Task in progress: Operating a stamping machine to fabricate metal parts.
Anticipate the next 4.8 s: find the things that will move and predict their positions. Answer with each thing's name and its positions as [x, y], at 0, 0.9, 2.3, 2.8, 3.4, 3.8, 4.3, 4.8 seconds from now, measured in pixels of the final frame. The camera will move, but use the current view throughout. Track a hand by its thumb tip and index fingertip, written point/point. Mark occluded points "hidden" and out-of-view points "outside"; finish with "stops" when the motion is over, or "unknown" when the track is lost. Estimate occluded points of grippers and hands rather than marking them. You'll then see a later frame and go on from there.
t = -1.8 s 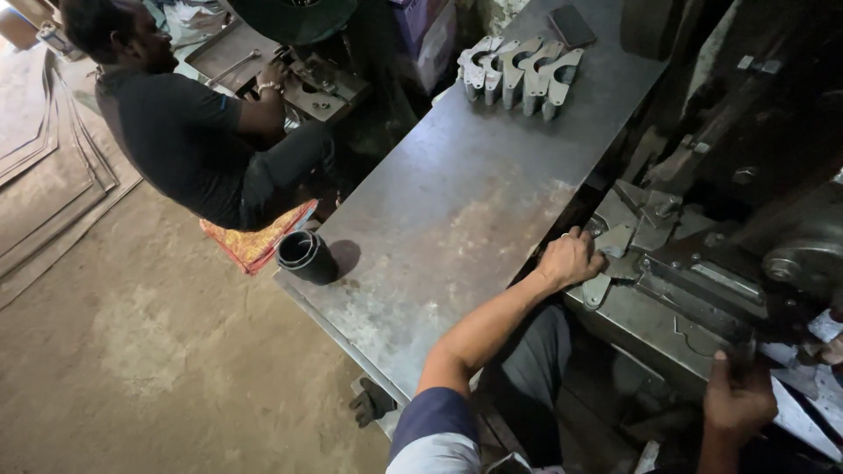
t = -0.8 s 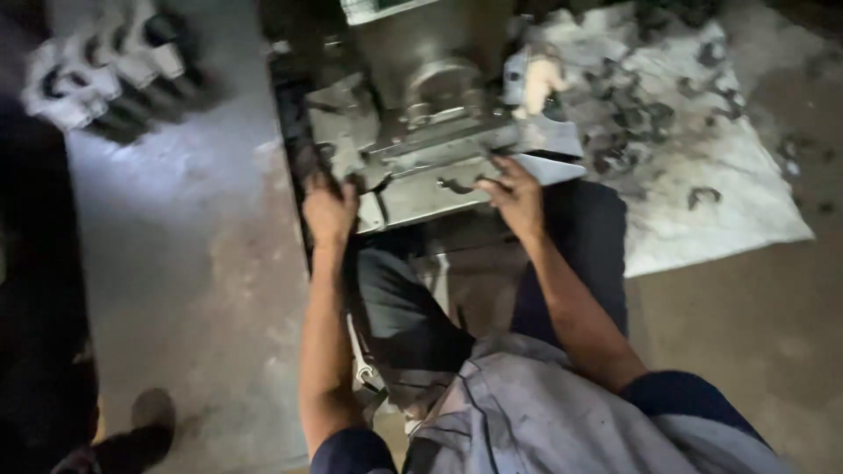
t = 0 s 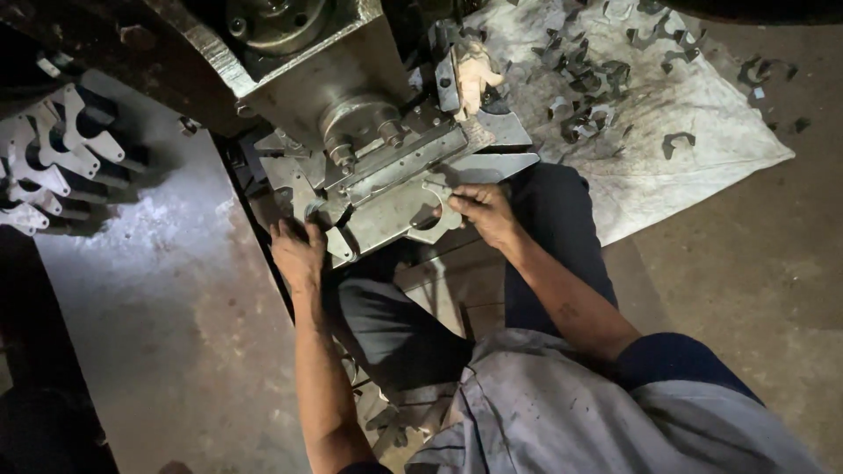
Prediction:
forked metal plate: [444, 215] [455, 264] [538, 152] [483, 172] [473, 169] hidden hidden hidden
forked metal plate: [314, 220] [314, 220] [314, 220] [314, 220] [314, 220] [314, 220] [289, 227] [355, 201]
left hand: [313, 224]/[282, 218] [311, 230]/[287, 226] [309, 215]/[278, 212] [310, 215]/[286, 212] [310, 218]/[281, 213] [301, 215]/[284, 220] [276, 231]/[274, 241] [337, 210]/[339, 224]
right hand: [451, 200]/[442, 203] [431, 222]/[442, 242] [549, 108]/[539, 128] [513, 126]/[498, 157] [513, 133]/[498, 154] [616, 21]/[610, 5] [402, 223]/[400, 213] [376, 219]/[379, 223]

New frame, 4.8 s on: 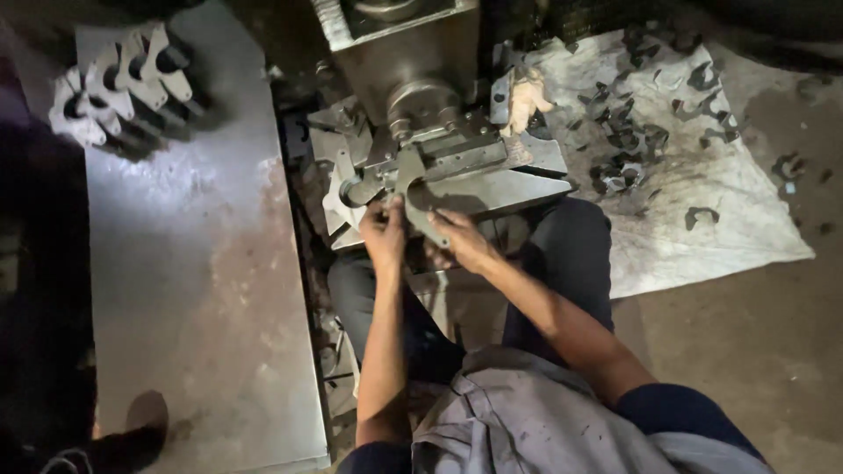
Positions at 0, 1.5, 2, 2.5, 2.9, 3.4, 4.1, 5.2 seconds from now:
forked metal plate: [410, 196] [403, 151] [402, 150] [437, 154] [458, 151] [467, 164] [470, 164] [477, 156]
forked metal plate: [339, 195] [339, 195] [339, 195] [339, 195] [339, 195] [339, 195] [339, 195] [384, 187]
left hand: [396, 200]/[394, 214] [411, 202]/[410, 199] [409, 202]/[405, 195] [410, 177]/[406, 151] [450, 183]/[432, 156] [454, 198]/[454, 191] [433, 196]/[430, 184] [373, 189]/[370, 197]
right hand: [430, 218]/[429, 223] [420, 166]/[419, 177] [418, 162]/[414, 171] [470, 159]/[460, 162] [471, 189]/[461, 192] [468, 181]/[468, 174] [466, 176]/[462, 173] [508, 157]/[505, 159]

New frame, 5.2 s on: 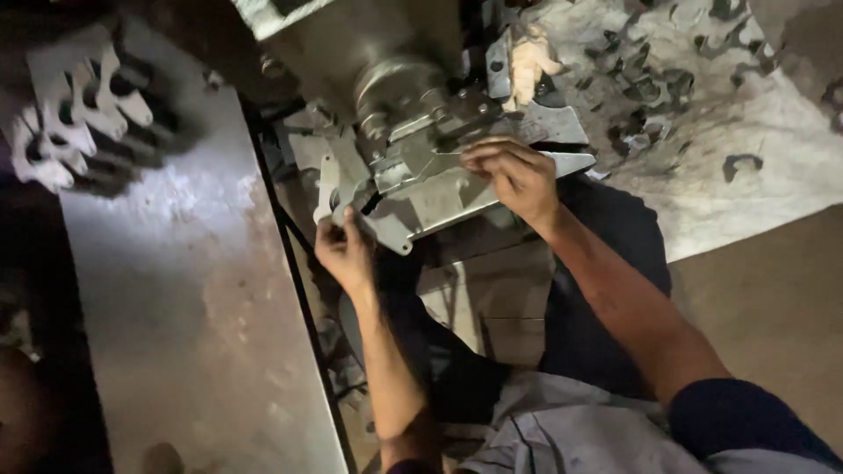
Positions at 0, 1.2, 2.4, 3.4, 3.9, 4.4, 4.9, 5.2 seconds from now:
forked metal plate: [454, 161] [456, 201] [465, 255] [678, 35] hidden hidden hidden hidden
forked metal plate: [360, 200] [362, 197] [369, 184] [382, 185] [402, 176] [393, 172] [391, 179] [409, 183]
left hand: [346, 208]/[346, 215] [353, 202]/[355, 221] [361, 190]/[364, 202] [370, 196]/[374, 203] [385, 171]/[388, 191] [387, 179]/[393, 199] [387, 206]/[388, 210] [383, 212]/[381, 208]
right hand: [489, 157]/[486, 160] [465, 195]/[470, 199] [483, 209]/[465, 249] [670, 54]/[696, 27] [435, 191]/[426, 211] [415, 192]/[420, 209] [412, 197]/[415, 210] [432, 154]/[403, 183]

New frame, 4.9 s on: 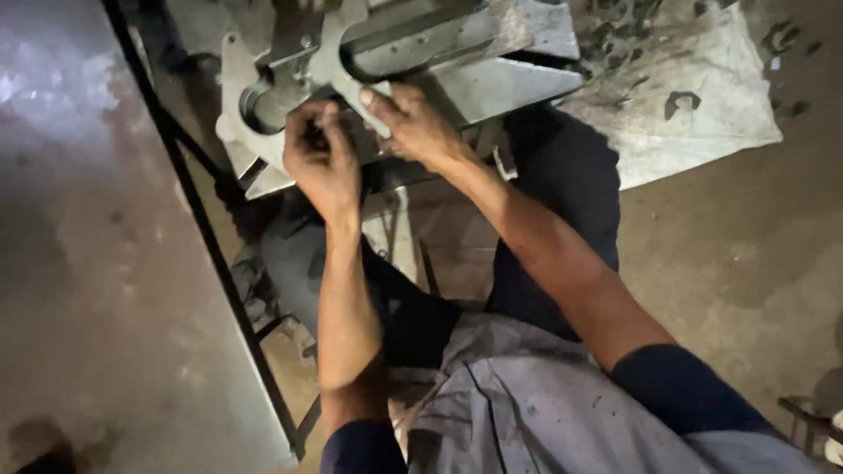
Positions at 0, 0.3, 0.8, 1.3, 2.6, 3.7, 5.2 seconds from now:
forked metal plate: [335, 66] [365, 73] [367, 101] [407, 73] outside hidden hidden
forked metal plate: [237, 116] [237, 116] [237, 116] [237, 116] [359, 100] [339, 71] [394, 96]
left hand: [332, 105]/[334, 110] [328, 113]/[325, 107] [336, 96]/[335, 81] [355, 126]/[360, 108] [347, 106]/[344, 126] [341, 119]/[333, 116] [363, 136]/[368, 125]
right hand: [366, 94]/[369, 113] [403, 27]/[355, 72] [444, 56]/[412, 50] [418, 88]/[408, 84] outside [379, 94]/[372, 110] [405, 120]/[397, 110]

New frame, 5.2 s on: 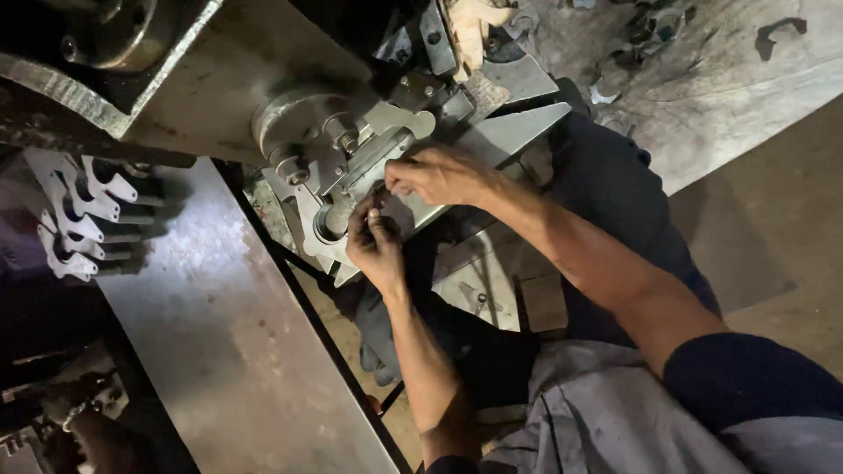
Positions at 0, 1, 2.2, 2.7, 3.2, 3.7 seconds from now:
forked metal plate: [389, 171] [407, 135] hidden hidden hidden hidden
forked metal plate: [316, 230] [322, 238] [350, 181] [357, 178] [349, 177] [346, 175]
left hand: [372, 209]/[376, 200] [309, 242]/[300, 262] [354, 212]/[351, 204] [371, 212]/[358, 205] [369, 204]/[358, 196] [369, 201]/[368, 198]
right hand: [405, 184]/[394, 181] [415, 146]/[404, 119] [385, 191]/[388, 205] [390, 186]/[402, 195] [377, 188]/[389, 194] [374, 185]/[389, 194]

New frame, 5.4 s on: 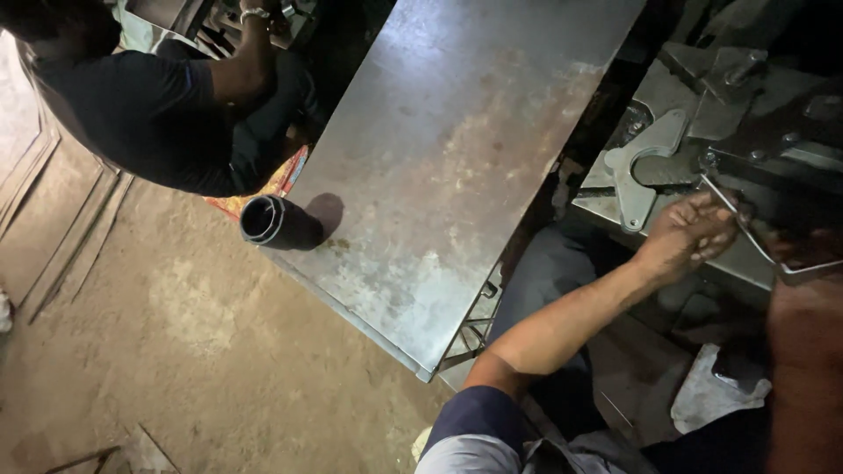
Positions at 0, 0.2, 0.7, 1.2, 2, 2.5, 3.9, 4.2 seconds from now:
forked metal plate: [757, 240] [764, 240] [798, 235] [773, 227] [782, 235] [789, 230] outside outside
forked metal plate: [628, 162] [628, 162] [628, 162] [628, 162] [628, 162] [628, 162] [653, 187] [722, 218]
left hand: [729, 216]/[738, 219] [737, 217]/[758, 196] [734, 221]/[737, 210] [731, 227]/[737, 216] [732, 234]/[742, 230] [725, 233]/[733, 226] [637, 184]/[623, 185] [717, 215]/[697, 225]

